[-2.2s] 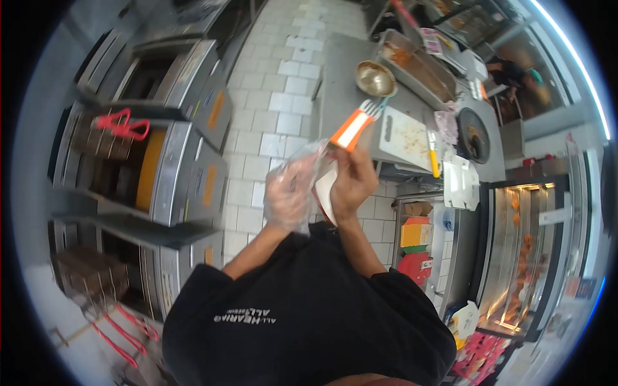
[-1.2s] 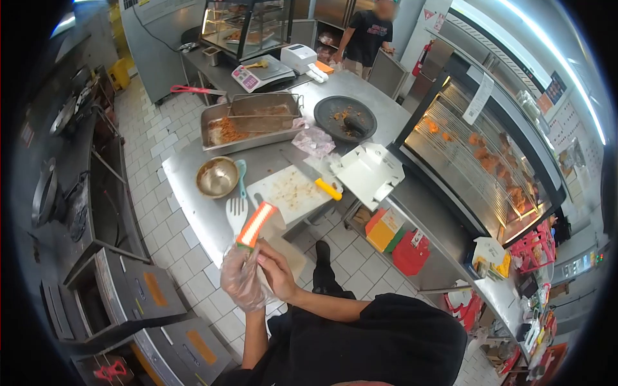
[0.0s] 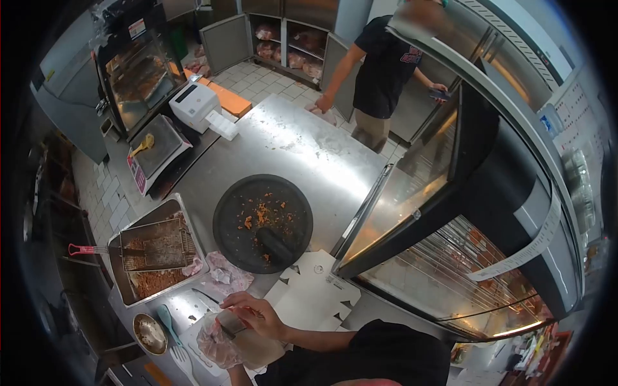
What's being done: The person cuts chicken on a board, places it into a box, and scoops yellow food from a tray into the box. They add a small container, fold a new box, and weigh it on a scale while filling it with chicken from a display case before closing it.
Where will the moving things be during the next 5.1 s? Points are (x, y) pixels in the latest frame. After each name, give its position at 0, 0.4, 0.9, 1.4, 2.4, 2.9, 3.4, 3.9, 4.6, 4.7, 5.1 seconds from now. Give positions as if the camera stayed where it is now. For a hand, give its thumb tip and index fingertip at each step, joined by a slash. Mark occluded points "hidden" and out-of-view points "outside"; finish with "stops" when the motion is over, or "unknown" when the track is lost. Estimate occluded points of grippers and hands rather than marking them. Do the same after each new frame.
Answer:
white paper takeout box with orange and green flaps: (247, 338) (254, 329) (243, 317) (236, 308) (272, 299) (271, 298) (235, 325) outside (148, 380) (149, 374) (111, 340)
left hand: (216, 320)/(213, 318) (221, 314)/(219, 310) (220, 314)/(221, 313) (230, 313)/(226, 309) (168, 339)/(166, 314) (172, 379)/(169, 370) outside outside (146, 365)/(149, 357) (147, 358)/(152, 352) (111, 336)/(112, 330)
right hand: (237, 308)/(226, 303) (256, 300)/(238, 296) (249, 302)/(240, 306) (248, 303)/(242, 302) (229, 359)/(225, 355) (270, 313)/(264, 297) (246, 344)/(237, 336) outside outside outside/(154, 384) (113, 354)/(113, 343)

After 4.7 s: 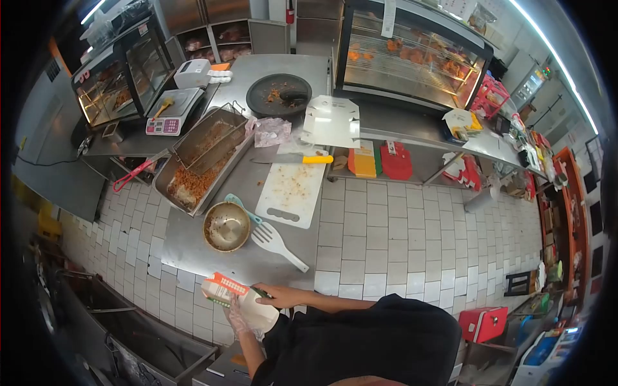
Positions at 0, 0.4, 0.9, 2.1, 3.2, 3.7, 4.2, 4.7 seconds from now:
white paper takeout box with orange and green flaps: (239, 300) (178, 293) (123, 268) (185, 100) stops
sliding glass display door: hidden hidden hidden (134, 101) (134, 101) (134, 101) (134, 97) (100, 102)
left hand: (228, 300)/(231, 289) (177, 293)/(176, 288) (116, 272)/(120, 270) (114, 134)/(117, 136) (131, 124)/(132, 127) (128, 121)/(129, 124) (122, 118)/(125, 117) (122, 104)/(123, 97)
right hand: (257, 298)/(252, 286) (186, 295)/(183, 281) (124, 275)/(126, 260) (178, 100)/(185, 103) (183, 129)/(191, 128) (180, 127)/(190, 127) (117, 103)/(122, 91) (94, 114)/(97, 103)

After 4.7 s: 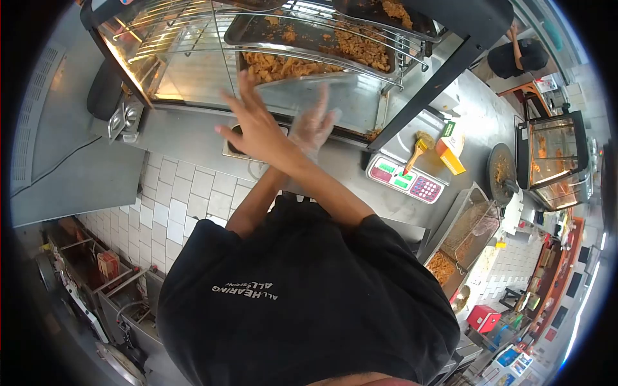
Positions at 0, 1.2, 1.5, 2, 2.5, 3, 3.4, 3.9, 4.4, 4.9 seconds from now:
sliding glass display door: (198, 60) (207, 43) stops
handful of fried chicken pieces: hidden hidden (267, 65) (298, 81) (449, 140) (443, 167) (442, 162) stops
handful of fried chicken pieces: hidden hidden hidden hidden hidden hidden hidden hidden (289, 60) (308, 82)
left hand: (335, 114)/(331, 90) (307, 56)/(300, 45) (288, 58)/(284, 51) (309, 82)/(306, 76) (471, 164)/(470, 157) (451, 177)/(457, 168) (457, 177)/(466, 163) (324, 61)/(313, 54) (305, 56)/(296, 51) (320, 83)/(313, 75)
right hand: (220, 128)/(231, 88) (367, 183)/(364, 174) (369, 183)/(366, 175) (372, 184)/(367, 179) (413, 203)/(409, 197) (432, 216)/(428, 211) (431, 208)/(426, 204) (419, 199)/(414, 196) (417, 209)/(412, 205) (425, 204)/(419, 201)

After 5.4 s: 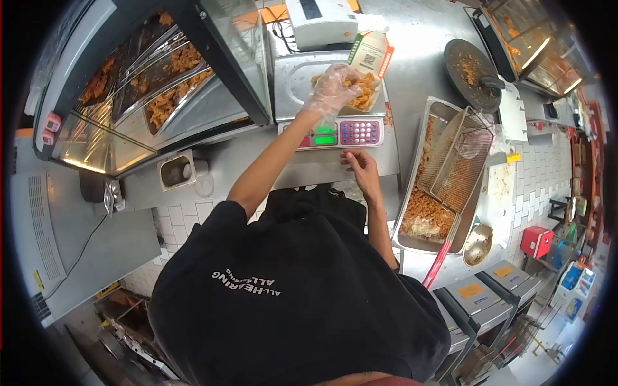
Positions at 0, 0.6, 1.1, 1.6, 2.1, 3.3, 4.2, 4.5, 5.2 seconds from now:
sliding glass display door: (108, 125) (108, 125) (108, 125) (108, 125) (108, 125) (108, 125) (112, 143) (114, 143) (195, 94)
handful of fried chicken pieces: (350, 81) (348, 58) (314, 105) (337, 67) (329, 65) hidden hidden hidden hidden
left hand: (357, 90)/(355, 79) (349, 55)/(347, 46) (305, 102)/(309, 93) (338, 76)/(334, 63) (330, 73)/(325, 58) (181, 169)/(190, 167) (136, 200)/(143, 196) (136, 191)/(144, 187) (189, 117)/(153, 108)
right hand: (349, 151)/(345, 150) (352, 153)/(348, 152) (352, 152)/(348, 151) (349, 151)/(345, 150) (359, 162)/(355, 160) (222, 149)/(223, 148) (130, 144)/(133, 137) (134, 140)/(137, 134) (278, 131)/(283, 130)

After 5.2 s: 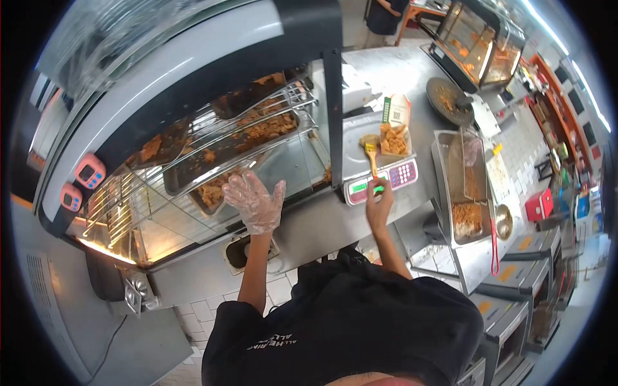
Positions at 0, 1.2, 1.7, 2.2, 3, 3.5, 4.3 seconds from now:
white paper takeout box with orange and green flaps: (395, 127) (409, 140) (415, 197) (407, 203) (412, 217) (442, 307) (519, 305)
sliding glass display door: (266, 164) (252, 157) (252, 157) (252, 157) (252, 157) (252, 157) hidden
sliding glass display door: (154, 217) (140, 211) (148, 224) (154, 220) (152, 213) (152, 213) hidden
left hand: (281, 183)/(247, 172) (130, 235)/(125, 234) (143, 225)/(121, 233) (126, 246)/(125, 256) (191, 201)/(176, 206) (433, 296)/(434, 294) (519, 308)/(523, 305)
right hand: (368, 181)/(372, 180) (418, 157)/(418, 160) (421, 214)/(419, 217) (412, 223)/(408, 226) (418, 239)/(417, 237) (443, 323)/(439, 320) (513, 317)/(512, 311)

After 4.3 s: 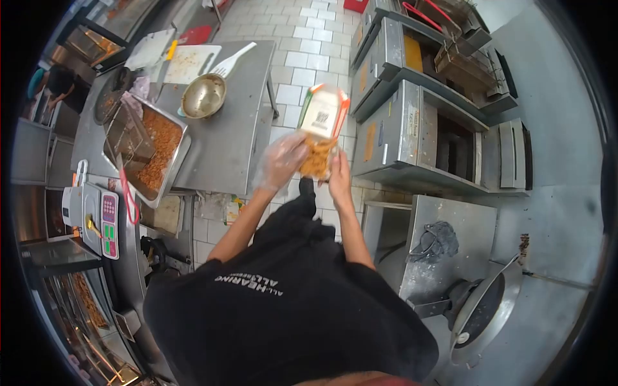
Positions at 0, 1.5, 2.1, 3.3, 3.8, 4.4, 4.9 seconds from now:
white paper takeout box with orange and green flaps: (321, 133) outside (168, 4) outside (165, 7) (163, 7) (168, 17)
left hand: (304, 146)/(305, 136) outside (170, 1)/(160, 6) (171, 6)/(167, 4) (173, 5)/(172, 4) (164, 7)/(160, 13) (159, 19)/(160, 27)
right hand: (335, 154)/(328, 145) outside (170, 3)/(168, 4) outside outside (167, 0)/(168, 0) (161, 9)/(164, 13)

